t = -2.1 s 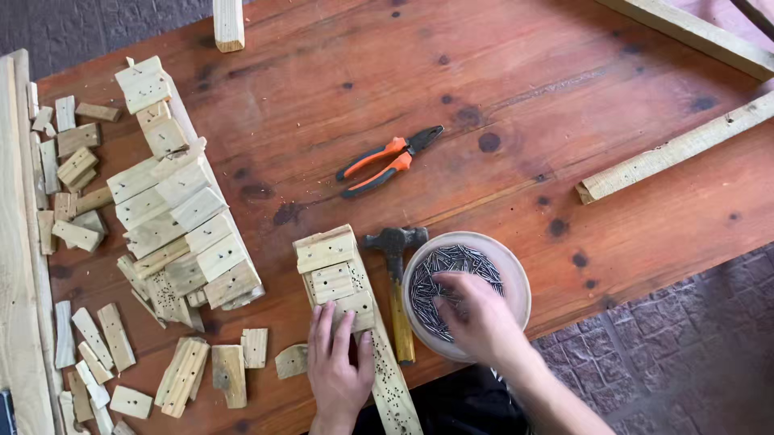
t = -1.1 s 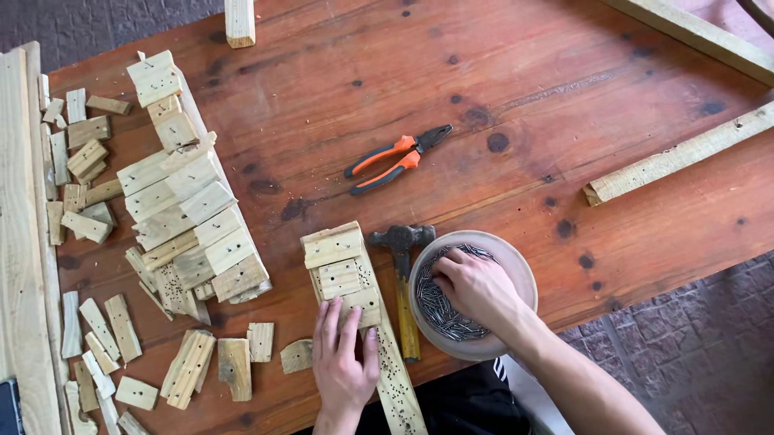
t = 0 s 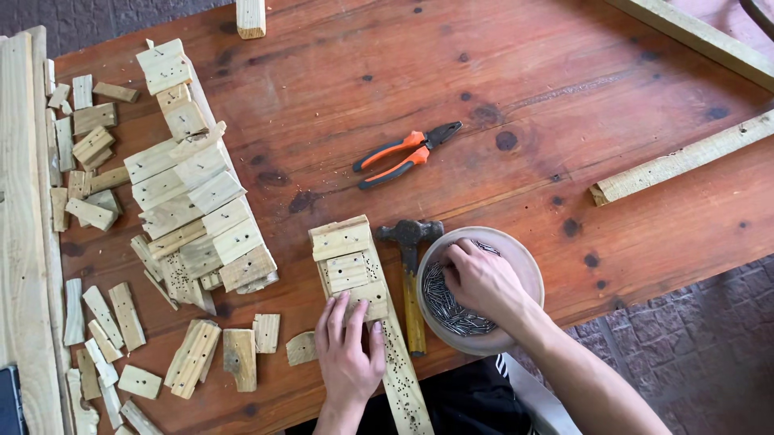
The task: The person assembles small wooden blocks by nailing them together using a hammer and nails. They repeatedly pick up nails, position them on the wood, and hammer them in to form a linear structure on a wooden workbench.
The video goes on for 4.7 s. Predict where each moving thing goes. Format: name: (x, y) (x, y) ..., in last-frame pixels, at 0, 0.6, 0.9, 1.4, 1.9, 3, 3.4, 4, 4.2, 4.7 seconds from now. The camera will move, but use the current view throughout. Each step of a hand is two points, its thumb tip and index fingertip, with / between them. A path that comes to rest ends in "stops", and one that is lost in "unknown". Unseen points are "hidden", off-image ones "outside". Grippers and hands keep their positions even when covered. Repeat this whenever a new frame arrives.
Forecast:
hammer with yellow handle: (410, 277) (410, 277) (410, 277) (410, 277) (410, 277) (410, 277) (407, 278) (409, 323) (418, 338) (423, 338)
small steel nail: hidden (436, 287) (373, 300) (365, 304) (359, 304) (369, 299) (373, 297) (371, 299) hidden hidden
left hand: (376, 324)/(363, 301) (375, 324)/(365, 298) (365, 321)/(353, 301) (363, 321)/(347, 305) (367, 318)/(351, 305) (369, 304)/(363, 302) (375, 302)/(365, 300) (369, 303)/(366, 305) (368, 306)/(363, 307) (375, 309)/(363, 292)
right hand: (445, 268)/(450, 265) (420, 285)/(420, 283) (380, 297)/(377, 298) (370, 305)/(369, 301) (365, 309)/(363, 305) (432, 356)/(419, 360) (397, 306)/(418, 260) (414, 337)/(407, 294) (416, 352)/(417, 307) (416, 354)/(420, 320)

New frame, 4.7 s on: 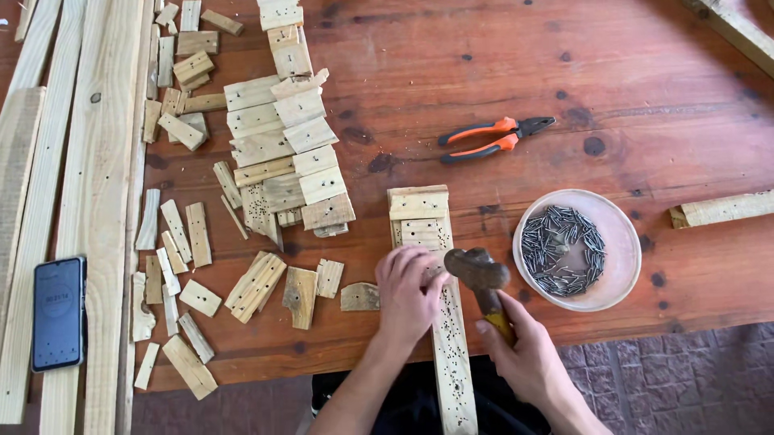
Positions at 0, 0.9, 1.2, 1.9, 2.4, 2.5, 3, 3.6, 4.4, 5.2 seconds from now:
hammer with yellow handle: (493, 312) (500, 307) (503, 295) (491, 270) (493, 278) stops
pale rectangular wood block: (435, 268) (433, 270) (443, 262) (451, 261) (447, 262) (446, 263) (442, 264) (445, 263) (447, 262) (430, 266)
left hand: (446, 276)/(438, 257) (422, 285)/(422, 267) (447, 277)/(443, 266) (454, 264)/(448, 263) (453, 266)/(442, 263) (452, 265)/(443, 263) (448, 269)/(438, 265) (451, 266)/(442, 263) (453, 264)/(444, 264) (464, 309)/(463, 303)
right hand: (482, 326)/(487, 297) (494, 325)/(499, 285) (499, 316)/(510, 273) (484, 301)/(503, 262) (568, 258)/(566, 247) (562, 265)/(560, 253) (539, 276)/(540, 260) (545, 271)/(540, 257) (551, 267)/(550, 265) (465, 320)/(467, 320)

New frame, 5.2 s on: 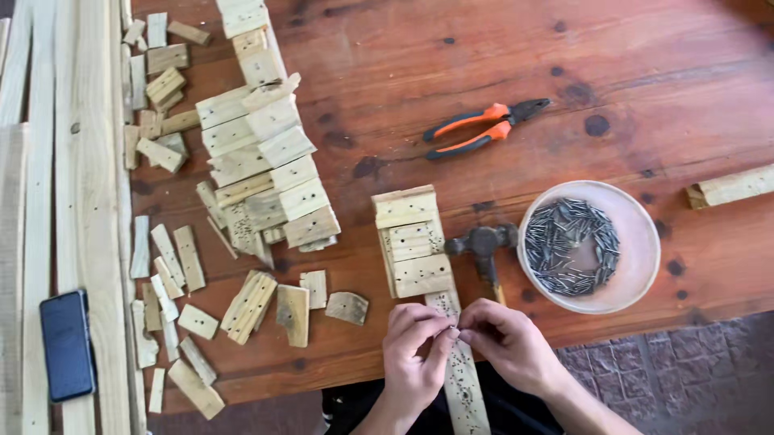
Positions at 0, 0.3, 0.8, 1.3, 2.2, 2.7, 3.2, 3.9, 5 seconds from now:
hammer with yellow handle: (491, 278) (491, 278) (490, 276) (492, 290) (476, 313) (460, 310) (511, 324) (479, 318) (489, 285)
pale rectangular wood block: (423, 275) (423, 275) (423, 274) (420, 276) (416, 280) (406, 279) (422, 277) (417, 277) (433, 271)
small steel nail: (456, 329) (406, 291) (407, 273) (402, 274) hidden hidden hidden hidden hidden
left hand: (454, 328)/(454, 320) (406, 296)/(400, 288) (407, 275)/(403, 272) (408, 277)/(401, 274) (416, 298)/(396, 269) (418, 299)/(395, 265) (419, 303)/(397, 265) (418, 301)/(396, 264) (414, 273)/(406, 261)
right hand: (462, 332)/(463, 332) (456, 312)/(465, 303) (467, 298)/(499, 257) (475, 292)/(491, 246) (449, 314)/(447, 259) (433, 317)/(433, 258) (488, 324)/(492, 275) (452, 324)/(446, 302) (485, 305)/(502, 268)

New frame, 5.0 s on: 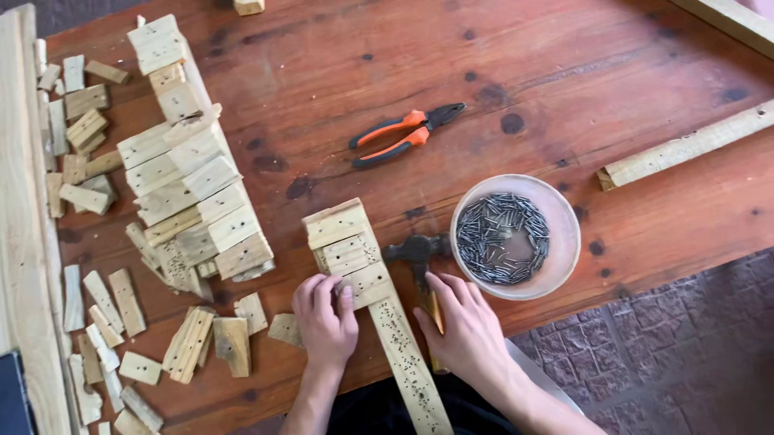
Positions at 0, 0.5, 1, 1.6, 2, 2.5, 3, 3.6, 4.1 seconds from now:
round plastic tub of nails: (515, 237) (515, 237) (513, 260) stops
small steel nail: hidden hidden hidden hidden hidden hidden hidden (479, 263) (411, 282)
right hand: (417, 311)/(429, 274) (439, 314)/(456, 269) (527, 251)/(520, 238) (508, 264)/(507, 263) (493, 301)/(492, 279) (489, 272)/(497, 268) (477, 274)/(483, 275) (481, 264)/(478, 262) (415, 285)/(412, 281)

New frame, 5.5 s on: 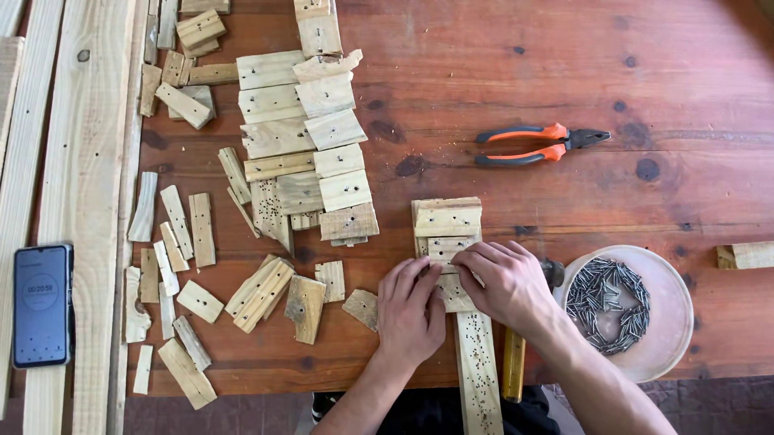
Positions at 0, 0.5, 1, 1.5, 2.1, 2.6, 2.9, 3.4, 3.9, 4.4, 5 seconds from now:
hammer with yellow handle: (516, 338) (516, 338) (519, 312) (526, 313) (492, 320) (510, 323) (516, 327) (534, 310) (525, 281) (519, 277) (519, 278)
narrow plank riddled with nail holes: (474, 330) (474, 330) (474, 330) (474, 330) (474, 330) (474, 330) (474, 330) (474, 330) (474, 326) (458, 286) (457, 282)
pale rectangular wood block: (455, 294) (457, 293) (463, 290) (461, 289) (451, 292) (454, 294) (455, 292) (460, 291) (457, 290) (442, 250) (440, 234)
left hand: (436, 290)/(439, 267) (441, 285)/(439, 265) (450, 268)/(450, 264) (450, 266)/(446, 265) (443, 267)/(442, 269) (426, 273)/(436, 260) (426, 271)/(434, 258) (450, 266)/(443, 265) (501, 386)/(485, 352) (489, 355)/(486, 311) (319, 327)/(284, 313)
right hand: (458, 263)/(457, 263) (453, 267)/(454, 264) (499, 329)/(528, 289) (515, 329)/(539, 293) (488, 334)/(490, 288) (501, 341)/(489, 315) (505, 340)/(495, 313) (525, 329)/(538, 277) (520, 308)/(532, 271) (511, 305)/(522, 270) (477, 321)/(495, 284)

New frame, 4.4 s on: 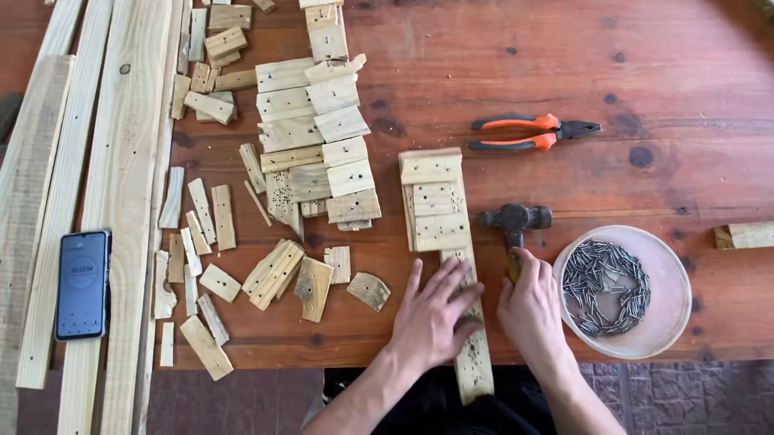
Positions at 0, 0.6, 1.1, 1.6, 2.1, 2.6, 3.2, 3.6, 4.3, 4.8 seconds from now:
notched wood block with gray stain: (312, 288) (310, 286) (392, 273) (455, 251) (448, 248) (448, 245) (461, 247) stops
left hand: (485, 325)/(483, 285) (327, 301)/(295, 288) (390, 302)/(380, 283) (452, 273)/(445, 247) (453, 289)/(457, 266) (468, 286)/(470, 263) (469, 281)/(479, 265) (468, 283)/(480, 260) stops
right hand: (509, 283)/(518, 249) (474, 294)/(489, 258) (479, 293)/(488, 266) (470, 292)/(475, 260) (468, 307)/(484, 268) (558, 295)/(580, 267) (514, 313)/(526, 277) (582, 277)/(578, 267) (548, 274)/(549, 252) (558, 269)/(553, 259)

